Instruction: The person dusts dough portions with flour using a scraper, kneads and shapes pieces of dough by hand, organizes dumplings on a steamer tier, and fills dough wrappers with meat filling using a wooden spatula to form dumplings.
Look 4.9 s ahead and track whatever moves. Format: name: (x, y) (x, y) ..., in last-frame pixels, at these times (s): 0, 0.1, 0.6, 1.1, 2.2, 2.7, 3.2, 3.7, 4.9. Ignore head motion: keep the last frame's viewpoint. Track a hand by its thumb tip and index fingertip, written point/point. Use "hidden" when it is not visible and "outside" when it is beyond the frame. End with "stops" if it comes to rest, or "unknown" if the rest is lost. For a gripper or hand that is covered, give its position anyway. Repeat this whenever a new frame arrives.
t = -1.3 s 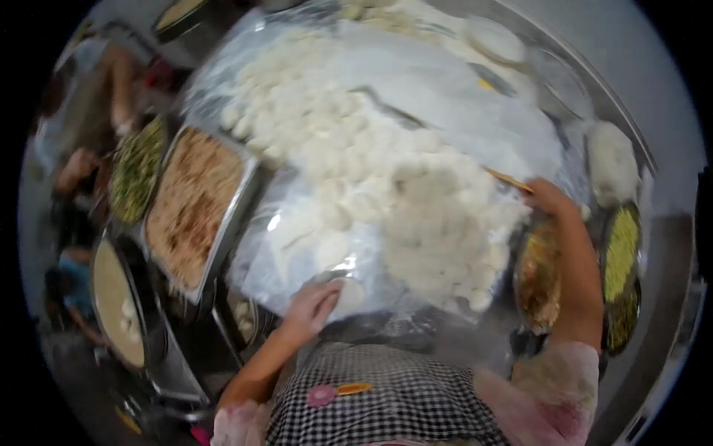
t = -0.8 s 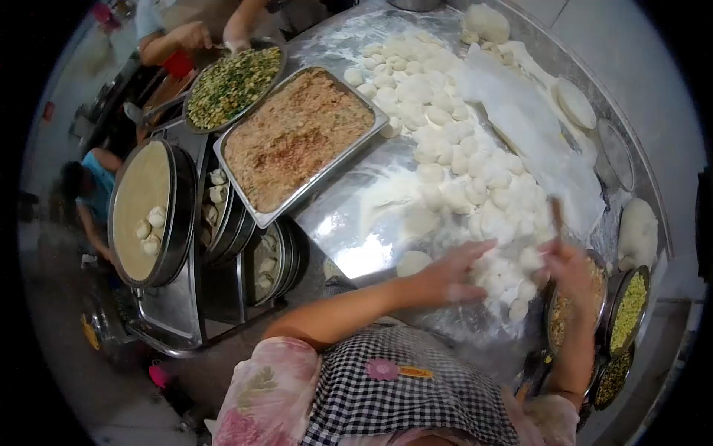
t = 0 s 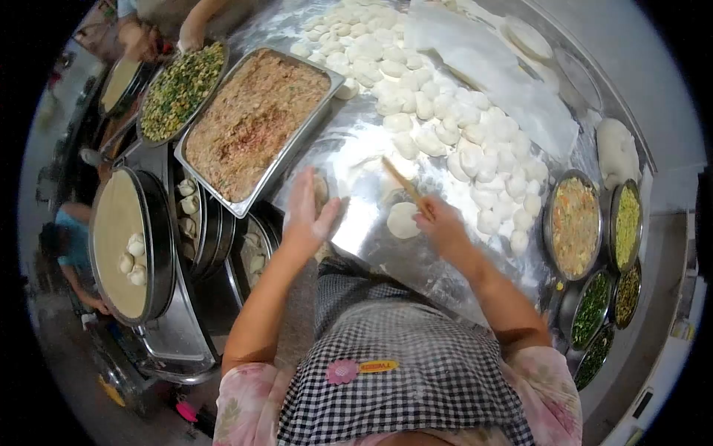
wooden spatula: (405, 185) (393, 191) (463, 214) (457, 222) hidden (284, 123) (278, 132) (248, 137) (215, 121)
round flat dough wrapper: (403, 220) (403, 220) (406, 220) (408, 220) (237, 202) (215, 189) (230, 175) (236, 158) (214, 145)
left hand: (335, 201)/(309, 164) (359, 212)/(336, 171) (429, 258)/(429, 211) (412, 214)/(403, 203) (239, 203)/(231, 182) (212, 185)/(204, 170) (235, 172)/(222, 158) (247, 162)/(222, 145) (225, 132)/(202, 115)
right hand: (416, 218)/(418, 206) (408, 220)/(413, 208) (461, 240)/(461, 237) (458, 250)/(455, 246) (298, 111)/(300, 113) (290, 116)/(297, 119) (285, 127)/(279, 132) (248, 133)/(249, 132) (248, 142)/(225, 120)

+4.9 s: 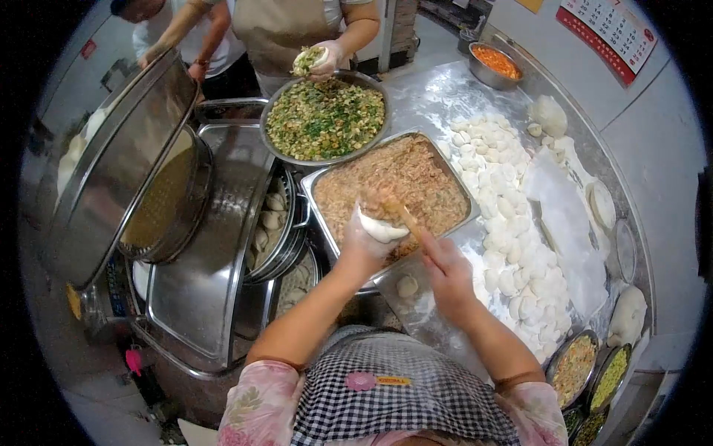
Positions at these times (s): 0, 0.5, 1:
wooden spatula: (405, 219) (416, 227) (406, 233)
left hand: (411, 235)/(389, 199) (403, 240)/(384, 197) (398, 250)/(393, 204)
right hand: (427, 257)/(420, 229) (474, 247)/(444, 230) (451, 248)/(422, 232)

